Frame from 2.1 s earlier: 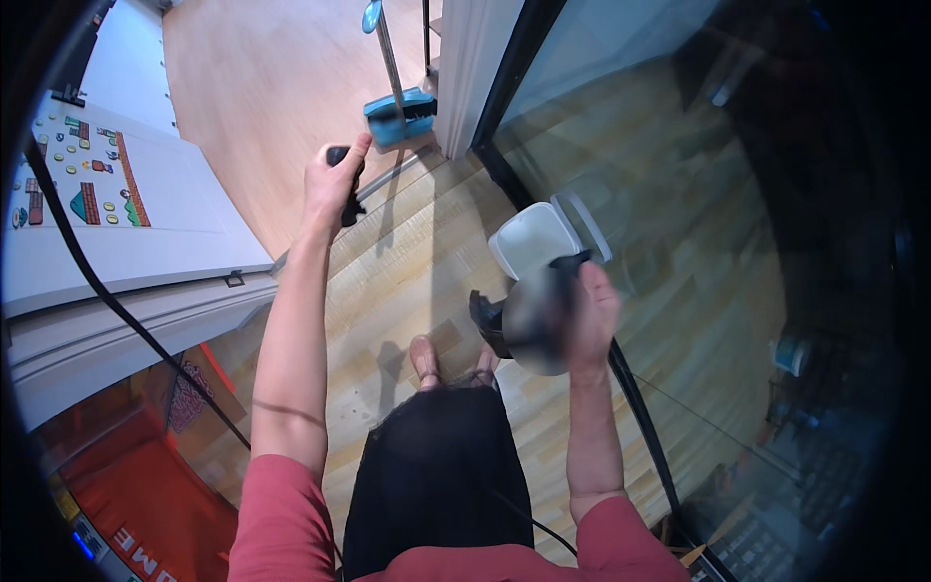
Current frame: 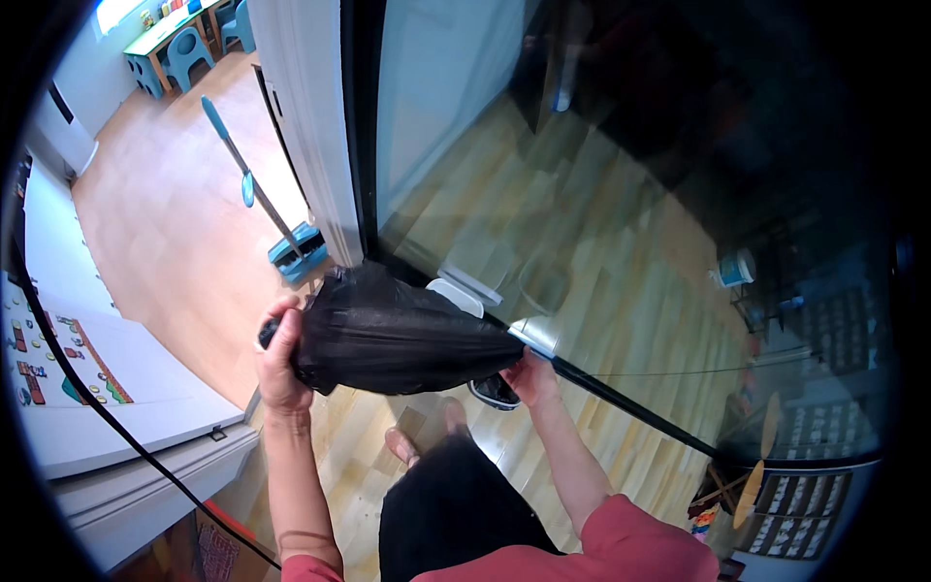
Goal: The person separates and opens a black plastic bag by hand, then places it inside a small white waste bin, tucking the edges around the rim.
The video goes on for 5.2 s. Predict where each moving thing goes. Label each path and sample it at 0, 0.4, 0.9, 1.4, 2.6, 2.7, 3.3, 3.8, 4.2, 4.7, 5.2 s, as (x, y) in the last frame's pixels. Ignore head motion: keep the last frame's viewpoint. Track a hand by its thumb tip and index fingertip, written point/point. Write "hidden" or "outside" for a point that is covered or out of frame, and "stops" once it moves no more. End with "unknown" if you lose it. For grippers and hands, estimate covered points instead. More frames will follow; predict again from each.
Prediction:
black plastic bag: (396, 335) (376, 331) (405, 377) (353, 380) (300, 454) (306, 453) (372, 384) (403, 361) (395, 385) (354, 447) (385, 436)
roll of black bags: (272, 336) (218, 369) (291, 417) (320, 434) (236, 453) (237, 447) (344, 441) (344, 443) (331, 460) (340, 478) (323, 468)
left hand: (290, 315)/(292, 303) (191, 328)/(195, 309) (298, 383)/(300, 375) (346, 410)/(339, 401) (250, 424)/(251, 425) (253, 420)/(252, 420) (360, 441)/(337, 430) (352, 441)/(336, 422) (345, 446)/(335, 447) (364, 472)/(333, 460) (338, 455)/(326, 459)
right hand: (524, 346)/(518, 341) (550, 277)/(547, 281) (513, 315)/(517, 309) (359, 383)/(356, 398) (346, 402)/(320, 366) (321, 393)/(308, 379) (390, 288)/(373, 287) (508, 256)/(498, 248) (494, 284)/(480, 283) (373, 454)/(347, 413) (403, 381)/(402, 369)

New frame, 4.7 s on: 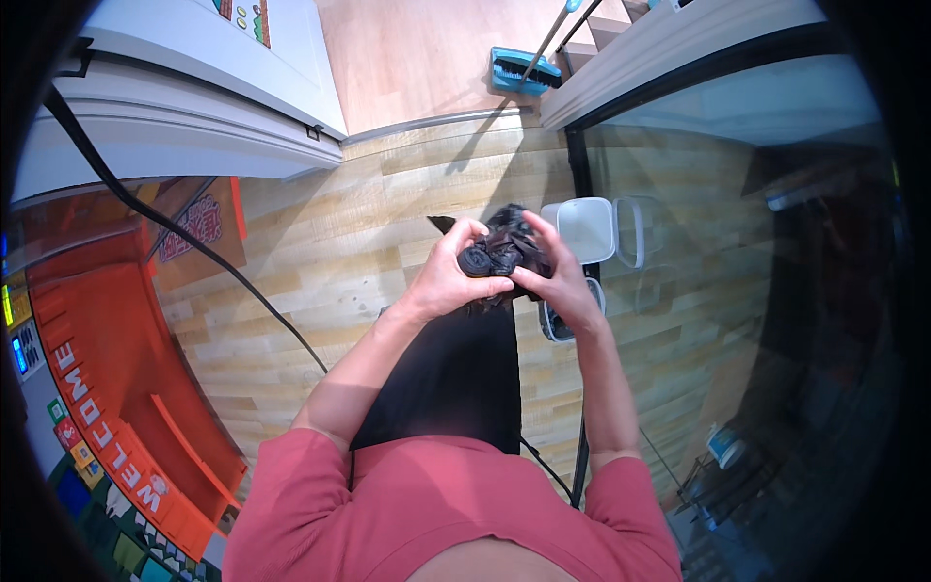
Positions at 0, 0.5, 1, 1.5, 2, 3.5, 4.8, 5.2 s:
black plastic bag: (512, 250) (512, 264) (706, 88) (587, 283) (565, 293) (587, 248) stops
roll of black bags: (476, 262) (436, 238) (534, 115) (511, 274) (620, 330) hidden hidden hidden
left hand: (506, 278)/(485, 243) (464, 241)/(448, 234) (538, 111)/(527, 85) (520, 280)/(509, 272) (628, 343)/(623, 323) (590, 247)/(583, 245) (589, 255)/(586, 256) (585, 258)/(588, 262)
right hand: (518, 270)/(525, 221) (565, 242)/(567, 233) (715, 212)/(715, 202) (668, 269)/(667, 260) (607, 326)/(606, 321) (591, 244)/(593, 241) (596, 266)/(602, 260) (597, 251)/(603, 245)

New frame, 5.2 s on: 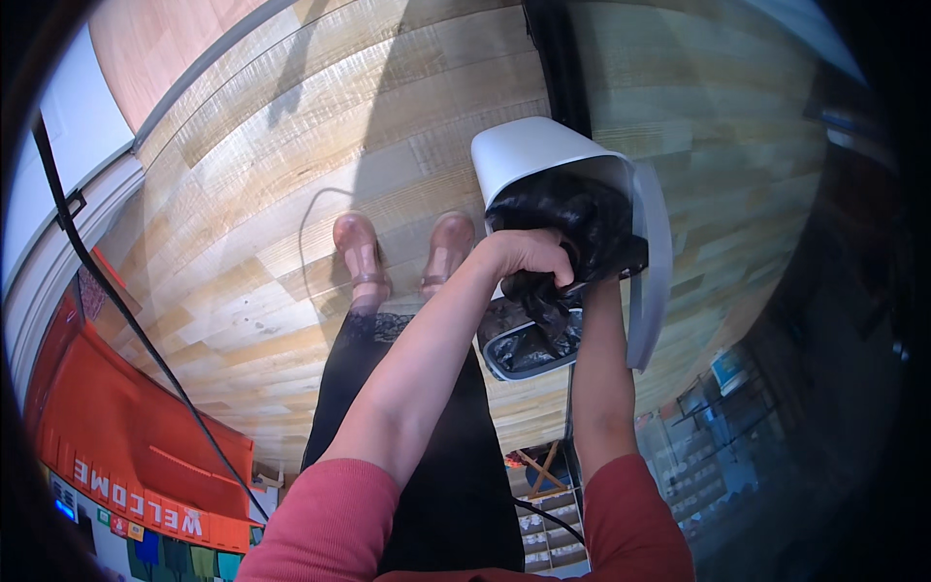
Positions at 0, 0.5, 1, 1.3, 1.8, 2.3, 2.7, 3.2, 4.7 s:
black plastic bag: (570, 233) (565, 220) (553, 219) (554, 213) (550, 208) (539, 225) (541, 224) (546, 232) (534, 233)
roll of black bags: hidden (505, 195) (488, 130) (503, 106) (493, 86) (386, 123) (438, 210) (454, 215) (491, 169)
white waste bin with hinged gray rim: (553, 192) (553, 199) (562, 203) (560, 204) (556, 205) (559, 211) stops
left hand: (562, 285)/(569, 273) (523, 202)/(506, 187) (504, 136)/(492, 119) (520, 120)/(508, 108) (508, 105)/(499, 89) (468, 127)/(476, 108) (482, 172)/(459, 171) (489, 181)/(481, 184) (498, 167)/(503, 144)
right hand: (591, 211)/(603, 195) (551, 224)/(554, 215) (588, 259)/(594, 250) (563, 330)/(580, 258) (583, 311)/(586, 305) (518, 345)/(528, 322) (521, 327)/(528, 315) (557, 316)/(549, 313) (562, 332)/(578, 316)

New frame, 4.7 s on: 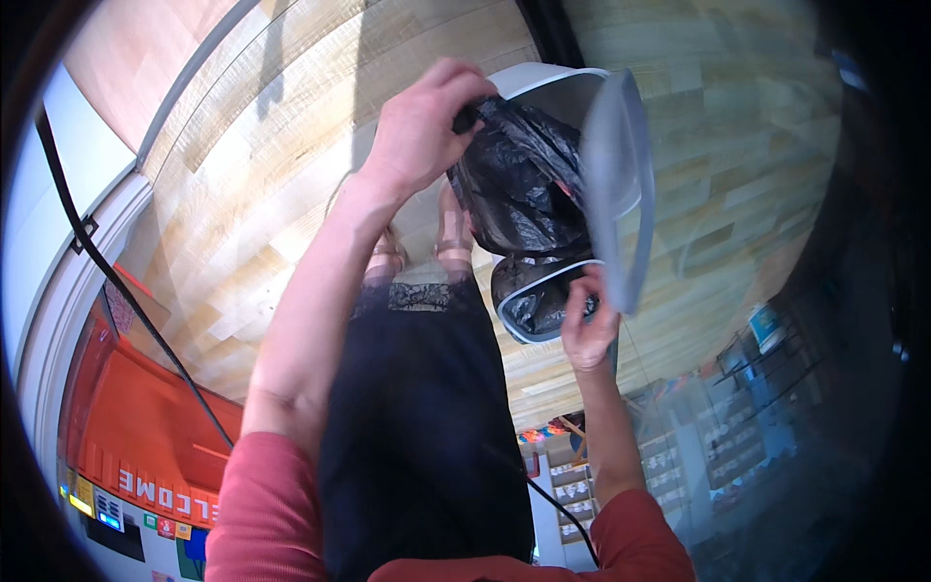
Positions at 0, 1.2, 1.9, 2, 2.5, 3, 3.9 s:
black plastic bag: (524, 178) (548, 168) (553, 165) (557, 165) (592, 173) (574, 164) (560, 159)
roll of black bags: (465, 116) (517, 30) (473, 218) (474, 220) (481, 221) (486, 229) hidden
left hand: (473, 113)/(473, 89) (535, 47)/(518, 38) (506, 209)/(483, 196) (507, 213)/(487, 202) (515, 223)/(501, 212) (523, 215)/(497, 200) (560, 153)/(537, 142)
right hand: (576, 285)/(590, 266) (628, 206)/(621, 203) (558, 141)/(558, 131) (549, 135)/(549, 126) (524, 135)/(529, 130) (540, 135)/(544, 130) (537, 132)/(533, 137)

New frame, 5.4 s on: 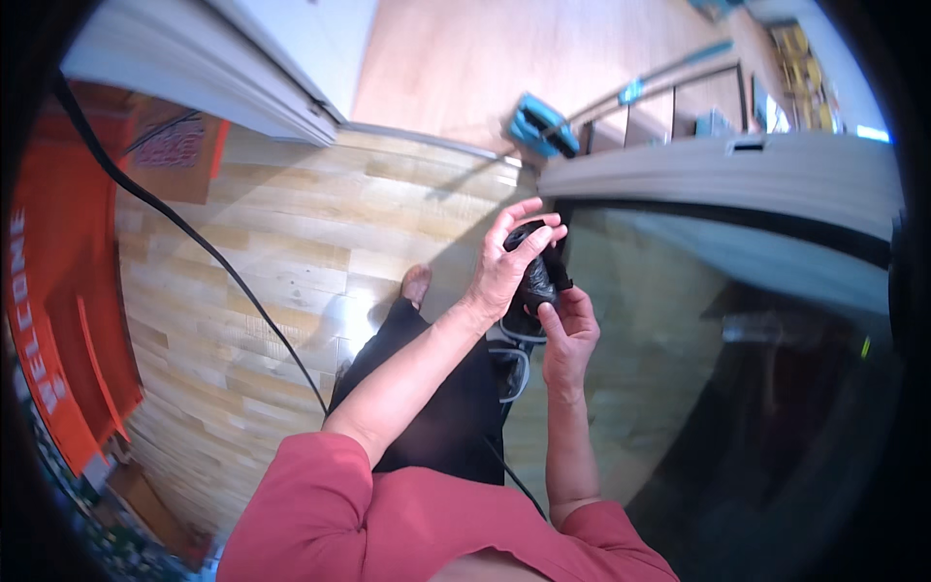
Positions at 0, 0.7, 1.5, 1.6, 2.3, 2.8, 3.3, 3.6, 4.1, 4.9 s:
roll of black bags: (535, 266) (191, 361) (65, 356) (54, 362) hidden hidden hidden hidden hidden hidden
left hand: (536, 233)/(528, 205) (184, 381)/(166, 359) (63, 360)/(60, 361) (52, 364)/(51, 369) unknown
right hand: (537, 307)/(553, 283) (208, 351)/(197, 317) (61, 338)/(61, 335) (55, 350)/(50, 347) unknown

